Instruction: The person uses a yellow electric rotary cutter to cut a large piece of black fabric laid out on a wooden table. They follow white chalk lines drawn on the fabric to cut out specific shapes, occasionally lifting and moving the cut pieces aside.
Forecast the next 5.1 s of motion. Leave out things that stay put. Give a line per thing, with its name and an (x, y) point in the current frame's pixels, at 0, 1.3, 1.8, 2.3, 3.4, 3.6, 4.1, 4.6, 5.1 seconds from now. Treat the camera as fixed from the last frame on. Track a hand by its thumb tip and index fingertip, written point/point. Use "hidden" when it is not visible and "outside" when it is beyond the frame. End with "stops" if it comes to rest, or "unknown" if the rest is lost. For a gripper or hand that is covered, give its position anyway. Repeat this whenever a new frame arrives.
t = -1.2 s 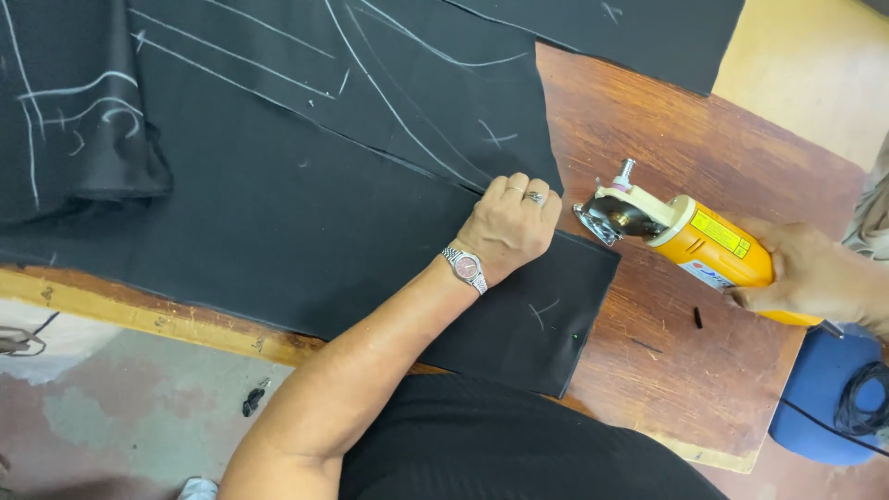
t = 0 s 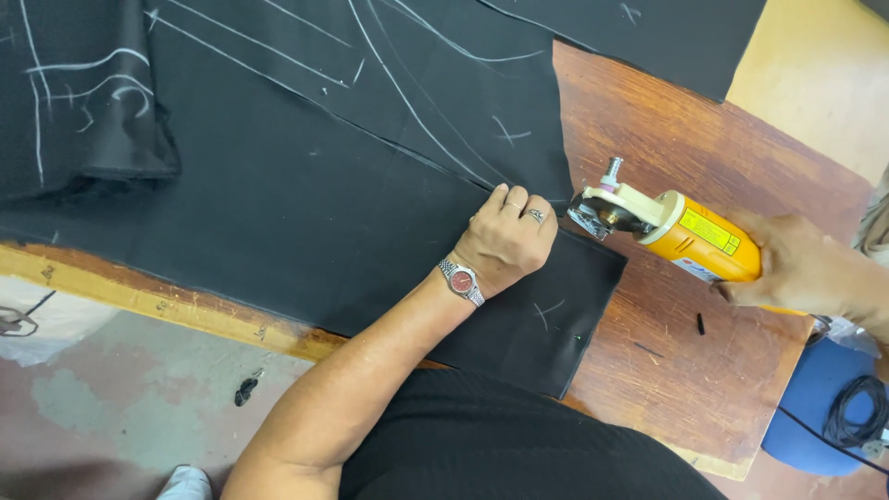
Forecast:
yellow electric rotary cutter: (689, 236) (676, 218) (665, 208) (648, 204) (600, 203) (591, 200) (565, 197) (531, 192) (494, 165)
left hand: (526, 203)/(537, 209) (428, 175)/(434, 181) (421, 185)/(415, 132) (420, 185)/(413, 132) (421, 187)/(400, 125) (420, 187)/(395, 128) (421, 192)/(391, 124) (386, 178)/(358, 115) (366, 178)/(336, 107)
right hand: (718, 293)/(708, 239) (706, 269)/(687, 218) (699, 258)/(677, 205) (683, 250)/(662, 202) (626, 257)/(614, 205) (618, 255)/(607, 202) (582, 257)/(575, 196) (535, 250)/(547, 198) (493, 227)/(509, 177)

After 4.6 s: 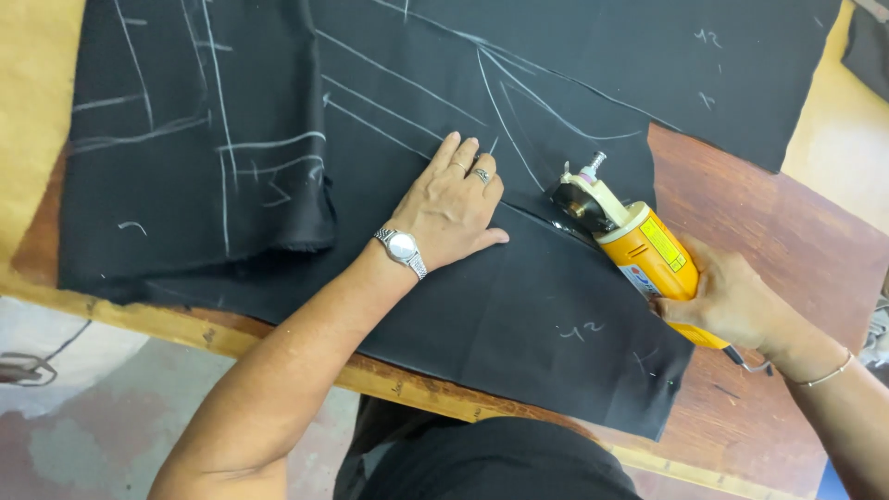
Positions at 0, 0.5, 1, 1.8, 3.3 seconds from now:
yellow electric rotary cutter: (640, 251) (615, 229) (586, 194) (546, 144) (544, 149)
left hand: (507, 237)/(489, 182) (493, 238)/(481, 178) stops
right hand: (653, 304)/(651, 256) (624, 285)/(623, 238) (589, 250)/(596, 201) (535, 200)/(556, 164) (537, 207)/(551, 173)

